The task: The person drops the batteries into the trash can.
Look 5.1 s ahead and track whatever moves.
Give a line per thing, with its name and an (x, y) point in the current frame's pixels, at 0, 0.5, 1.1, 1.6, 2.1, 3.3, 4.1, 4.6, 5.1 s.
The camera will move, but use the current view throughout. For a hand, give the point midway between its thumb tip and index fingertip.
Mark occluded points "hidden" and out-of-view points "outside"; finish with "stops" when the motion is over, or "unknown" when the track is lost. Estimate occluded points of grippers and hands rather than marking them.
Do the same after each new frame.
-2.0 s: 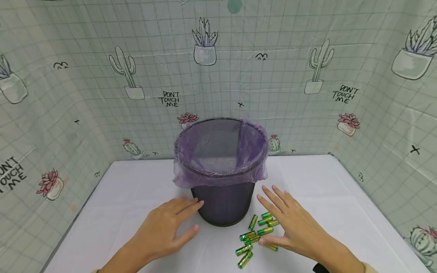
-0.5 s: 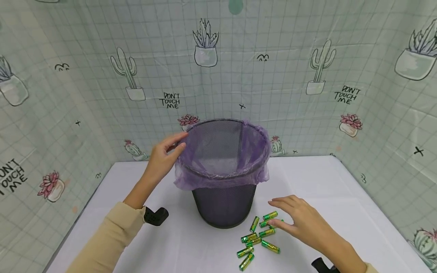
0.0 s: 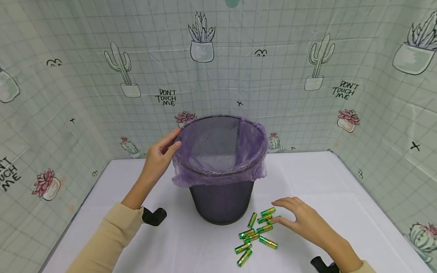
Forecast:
green and gold AA battery: (274, 220) (274, 220) (274, 220) (274, 220) (275, 220) (274, 201) (274, 166) (254, 155) (249, 156)
right hand: (274, 211) (276, 212) (278, 217) (279, 219) (280, 221) (281, 204) (286, 171) (267, 161) (260, 158)

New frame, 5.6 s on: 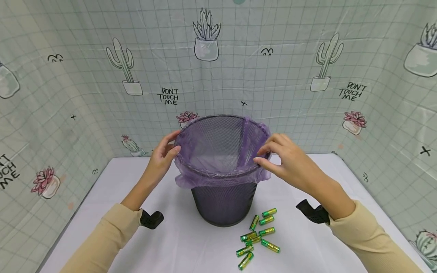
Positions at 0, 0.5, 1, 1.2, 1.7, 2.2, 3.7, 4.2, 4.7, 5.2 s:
green and gold AA battery: (270, 212) (270, 212) (270, 212) (270, 212) (270, 212) (270, 212) (271, 214) (274, 204) (276, 193) (280, 179)
right hand: (259, 160) (265, 158) (282, 171) (284, 179) (279, 193) (277, 202) (278, 214) (281, 204) (284, 195) (289, 181)

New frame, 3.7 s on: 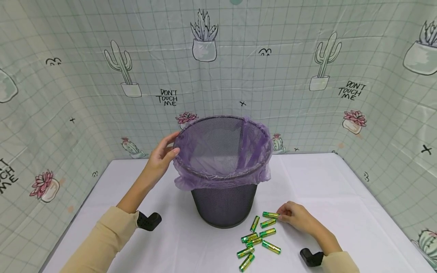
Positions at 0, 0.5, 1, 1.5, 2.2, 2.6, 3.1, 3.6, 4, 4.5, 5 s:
green and gold AA battery: (270, 215) (273, 205) (275, 194) (278, 179) (279, 158) (265, 152) (257, 156) hidden hidden hidden hidden
right hand: (278, 214) (281, 205) (283, 195) (289, 182) (294, 161) (278, 155) (265, 155) (265, 157) (272, 154) (283, 171) (281, 192)

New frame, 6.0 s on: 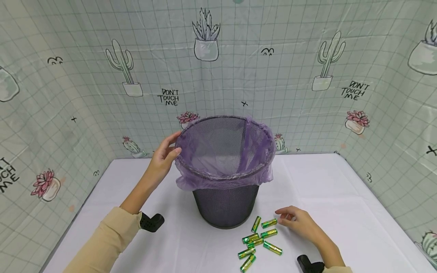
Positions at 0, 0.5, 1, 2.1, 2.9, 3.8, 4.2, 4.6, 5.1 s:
green and gold AA battery: (269, 223) (269, 223) (269, 223) (271, 218) (276, 196) (276, 165) (265, 156) (256, 160) hidden
right hand: (276, 215) (276, 218) (275, 219) (277, 216) (284, 196) (285, 162) (270, 153) (259, 159) (259, 164)

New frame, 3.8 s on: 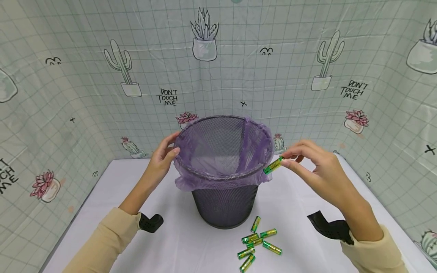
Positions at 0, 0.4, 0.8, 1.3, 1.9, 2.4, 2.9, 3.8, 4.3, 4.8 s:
green and gold AA battery: (273, 165) (262, 157) (253, 161) hidden hidden hidden hidden hidden hidden hidden
right hand: (284, 162) (269, 153) (258, 159) (258, 164) (268, 164) (277, 184) (277, 203) (275, 227) stops

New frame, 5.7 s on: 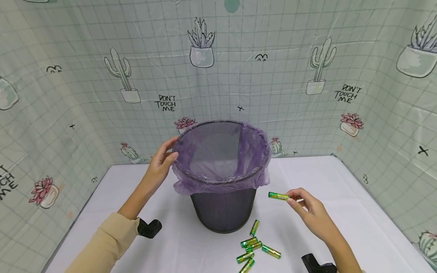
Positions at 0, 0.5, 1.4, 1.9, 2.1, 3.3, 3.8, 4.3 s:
green and gold AA battery: (279, 196) (279, 172) (257, 159) hidden hidden hidden hidden hidden
right hand: (287, 196) (289, 173) (265, 155) (260, 157) (269, 156) (281, 247) (280, 255) (279, 254)

